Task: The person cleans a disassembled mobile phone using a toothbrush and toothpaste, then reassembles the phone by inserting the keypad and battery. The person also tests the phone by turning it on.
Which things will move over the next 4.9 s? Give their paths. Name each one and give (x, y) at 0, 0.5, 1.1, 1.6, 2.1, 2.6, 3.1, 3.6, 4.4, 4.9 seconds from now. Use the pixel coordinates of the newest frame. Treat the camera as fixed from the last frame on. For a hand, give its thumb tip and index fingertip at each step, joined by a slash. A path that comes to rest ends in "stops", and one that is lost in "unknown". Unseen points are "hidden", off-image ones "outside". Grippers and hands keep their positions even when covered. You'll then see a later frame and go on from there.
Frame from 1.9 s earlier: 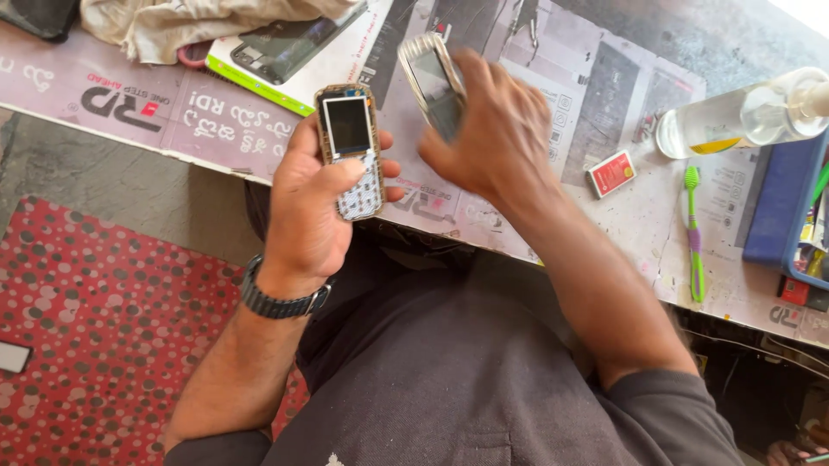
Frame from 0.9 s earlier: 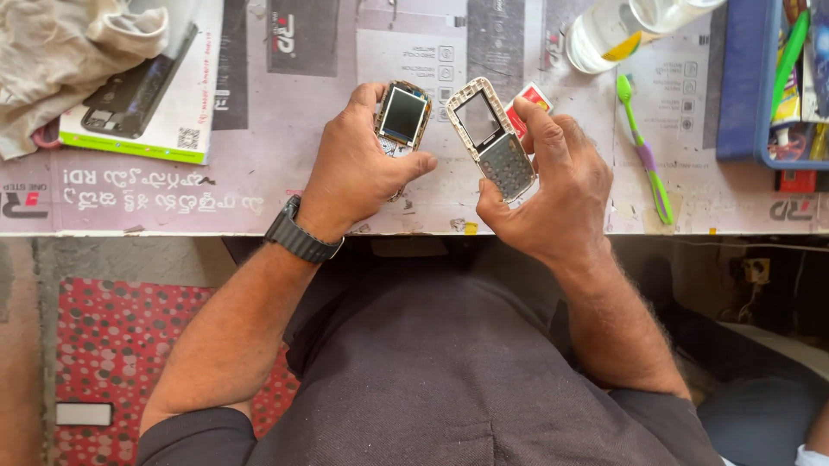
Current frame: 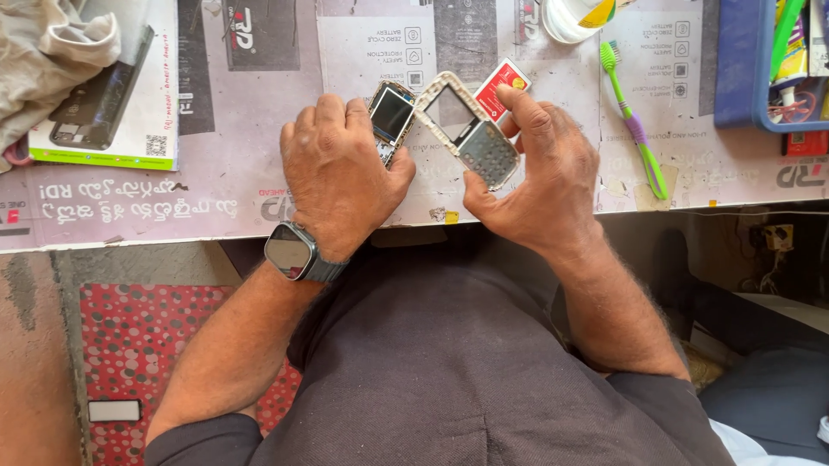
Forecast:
white phone front cover: (468, 131) (447, 137) (373, 155) (414, 169) (409, 176) (411, 177) (412, 176) (408, 177) (402, 179) (407, 158)
rubber phone keypad: (490, 154) (471, 158) (395, 184) (411, 210) (399, 212) (400, 216) (399, 219) (396, 220) (391, 214) (393, 191)
green and purple toothbrush: (632, 120) (632, 120) (627, 93) (588, 145) (485, 162) (482, 144) (460, 179) (488, 146) (488, 178) (492, 163)
left hand: (401, 152)/(358, 121) (396, 163)/(361, 90) (376, 142)/(394, 95) (434, 196)/(440, 92) (433, 207)/(452, 116) (435, 201)/(453, 118) (439, 203)/(459, 116) (438, 208)/(453, 116) (435, 208)/(448, 122) (364, 102)/(452, 95)
right hand: (475, 165)/(504, 90) (457, 177)/(495, 111) (559, 111)/(580, 88) (593, 163)/(596, 137) (510, 172)/(478, 145) (496, 162)/(482, 127) (484, 185)/(463, 153) (506, 167)/(486, 139) (527, 193)/(496, 174) (503, 177)/(487, 152)

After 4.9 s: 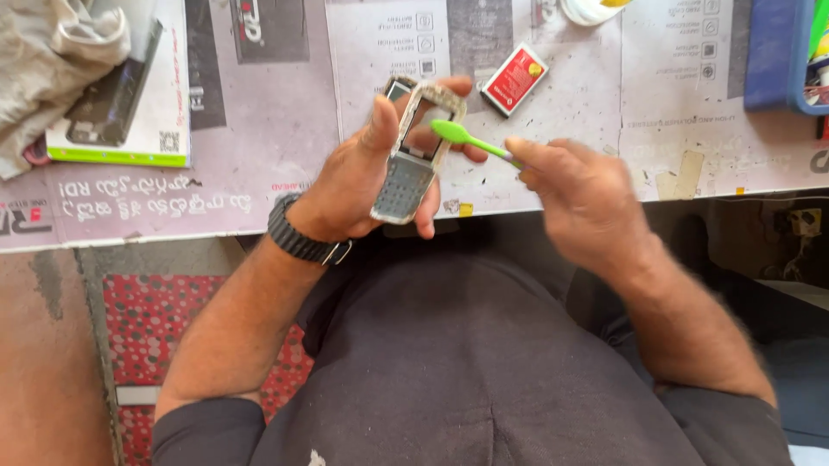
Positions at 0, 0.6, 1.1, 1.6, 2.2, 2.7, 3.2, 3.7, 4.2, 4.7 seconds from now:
white phone front cover: (417, 153) (358, 91) (351, 99) (360, 98) (361, 104) (351, 87) (342, 100) (355, 102) (375, 111) (428, 126)
rubber phone keypad: (403, 188) (387, 131) (383, 136) (388, 128) (388, 138) (385, 122) (377, 130) (389, 131) (403, 152) (453, 158)
green and purple toothbrush: (508, 155) (447, 198) (489, 173) (461, 196) (487, 173) (446, 198) (498, 198) (453, 201) (474, 177) (505, 122)
left hand: (369, 98)/(465, 85) (284, 71)/(389, 62) (264, 73)/(374, 62) (273, 49)/(361, 50) (281, 54)/(369, 57) (265, 49)/(360, 47) (273, 51)/(343, 53) (298, 55)/(361, 56) (320, 68)/(400, 65) (432, 107)/(454, 104)
right hand: (520, 170)/(502, 144) (466, 216)/(453, 191) (496, 190)/(486, 163) (482, 207)/(465, 182) (499, 193)/(481, 169) (466, 213)/(447, 184) (500, 209)/(489, 180) (474, 219)/(463, 191) (488, 194)/(480, 163) (474, 170)/(486, 122)

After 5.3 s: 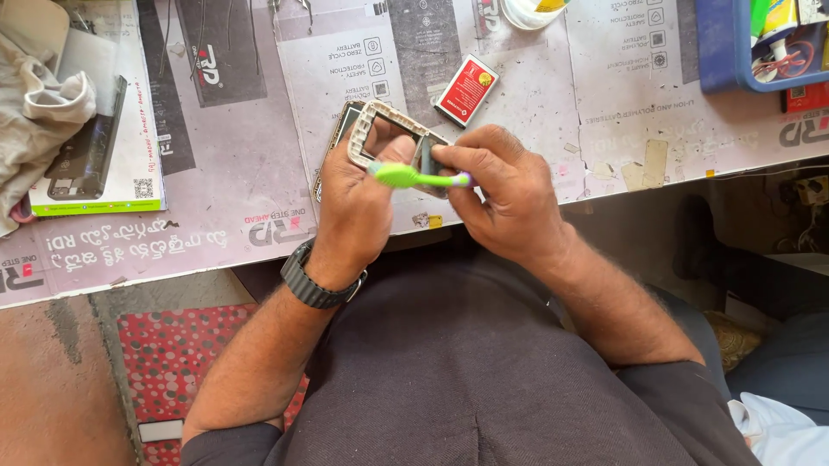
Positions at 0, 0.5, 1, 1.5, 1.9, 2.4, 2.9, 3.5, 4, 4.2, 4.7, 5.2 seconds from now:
white phone front cover: (404, 148) (406, 151) (357, 149) (316, 145) (305, 151) (289, 147) (298, 146) (325, 138) (341, 125) (346, 123) (358, 130) (365, 157)
rubber phone keypad: (437, 164) (447, 153) (484, 157) (486, 164) stops
green and purple toothbrush: (438, 180) (485, 204) (548, 126) (464, 193) (412, 227) (444, 191) (474, 196) (439, 205) (483, 175) (483, 173) (496, 179) (466, 238)
left hand: (403, 139)/(412, 136) (406, 142)/(413, 134) (343, 133)/(369, 110) (242, 115)/(329, 105) (202, 146)/(320, 119) (184, 129)/(294, 110) (227, 110)/(296, 101) (282, 97)/(332, 82) (296, 79)/(355, 69) (297, 77)/(363, 68) (307, 81)/(367, 79) (313, 104)/(379, 106)
right hand: (447, 175)/(439, 147) (457, 164)/(465, 161) (494, 145)/(496, 130) (467, 217)/(452, 167) (434, 239)/(404, 200) (451, 225)/(424, 192) (473, 209)/(468, 186) (458, 218)/(438, 194) (483, 194)/(470, 164) (492, 197)/(474, 170) (501, 195)/(491, 169) (472, 252)/(470, 223)

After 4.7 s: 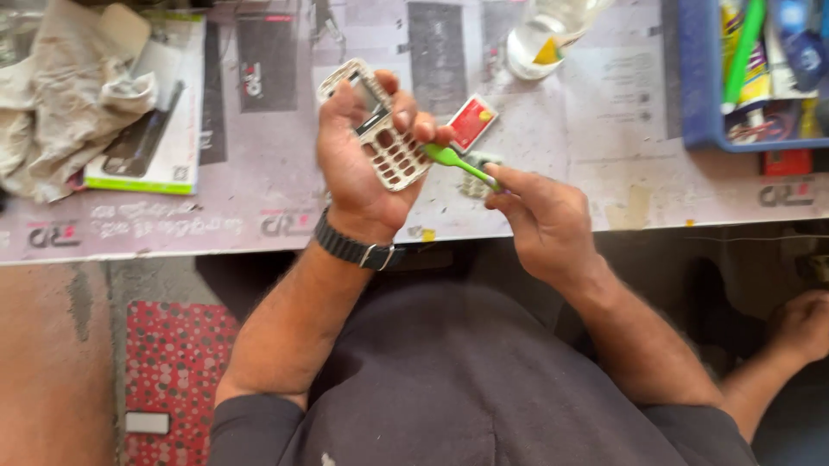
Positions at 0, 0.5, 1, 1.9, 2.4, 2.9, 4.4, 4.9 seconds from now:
white phone front cover: (376, 126) (378, 143) (349, 148) (368, 156) (380, 190) (380, 197) (389, 190) (420, 172)
green and purple toothbrush: (492, 183) (459, 226) (447, 233) (424, 208) (454, 172) (457, 167) (490, 162) (575, 135)
left hand: (339, 81)/(387, 84) (341, 95)/(393, 103) (283, 99)/(361, 112) (280, 99)/(400, 122) (320, 129)/(429, 116) (310, 132)/(436, 135) (393, 196)/(445, 117) (426, 180)/(474, 99)
right hand: (496, 198)/(488, 173) (465, 242)/(463, 211) (459, 239)/(436, 219) (446, 216)/(424, 198) (481, 186)/(458, 175) (469, 181)/(448, 166) (504, 177)/(486, 159) (566, 163)/(575, 136)

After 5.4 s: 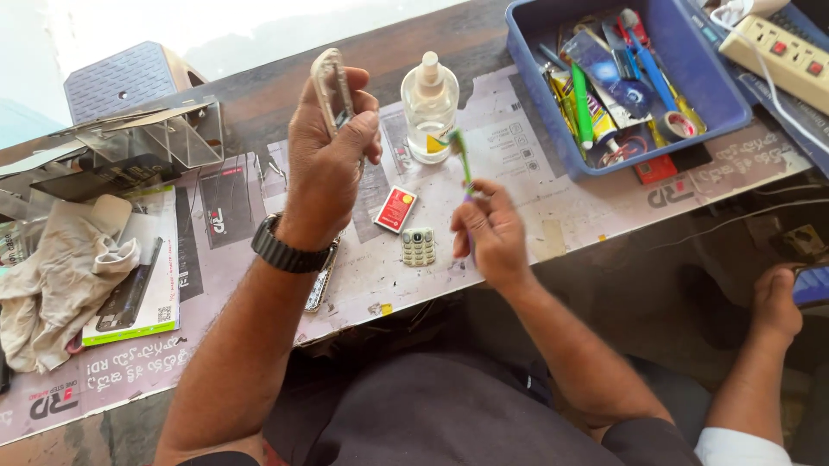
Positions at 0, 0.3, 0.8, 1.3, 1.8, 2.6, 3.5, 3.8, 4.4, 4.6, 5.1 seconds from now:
white phone front cover: (337, 101) (349, 92) (406, 49) (403, 38) (407, 37) (426, 40) (414, 29) stops
left hand: (369, 115)/(365, 80) (377, 102)/(379, 81) (439, 78)/(412, 41) (431, 68)/(420, 36) (439, 59)/(425, 26) (442, 63)/(429, 27) (442, 64)/(427, 23) (443, 65)/(428, 23) (443, 64)/(430, 25) (444, 62)/(430, 24) (443, 55)/(429, 30)
right hand: (466, 205)/(467, 185) (463, 210)/(461, 191) (461, 210)/(458, 192) (464, 208)/(462, 188) (461, 208)/(458, 188) (454, 209)/(450, 195) (463, 206)/(460, 183) stops

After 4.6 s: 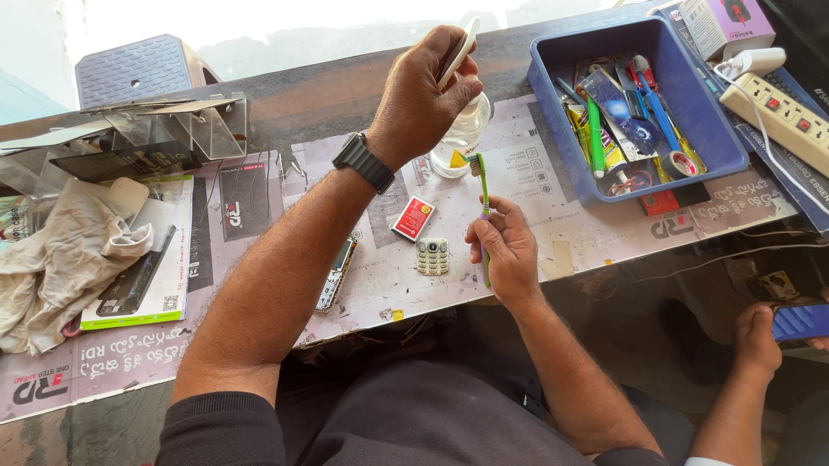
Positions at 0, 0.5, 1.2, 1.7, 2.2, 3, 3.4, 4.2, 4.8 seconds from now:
white phone front cover: (459, 53) (455, 51) (446, 44) (440, 43) (445, 44) (442, 54) (411, 100) (343, 299) (347, 302)
green and purple toothbrush: (486, 214) (485, 215) (485, 217) (492, 183) (491, 160) (482, 166) (486, 200) (399, 277) (403, 271)
left hand: (481, 83)/(473, 47) (481, 77)/(471, 53) (474, 73)/(465, 55) (467, 67)/(463, 50) (471, 70)/(467, 55) (469, 81)/(460, 65) (438, 119)/(432, 86) (291, 249)/(385, 251) (295, 253)/(388, 258)
right hand: (482, 223)/(481, 202) (480, 223)/(480, 201) (480, 226)/(481, 203) (487, 202)/(498, 169) (484, 166)/(495, 132) (478, 169)/(487, 134) (481, 207)/(487, 171) (407, 286)/(385, 266) (418, 287)/(389, 266)

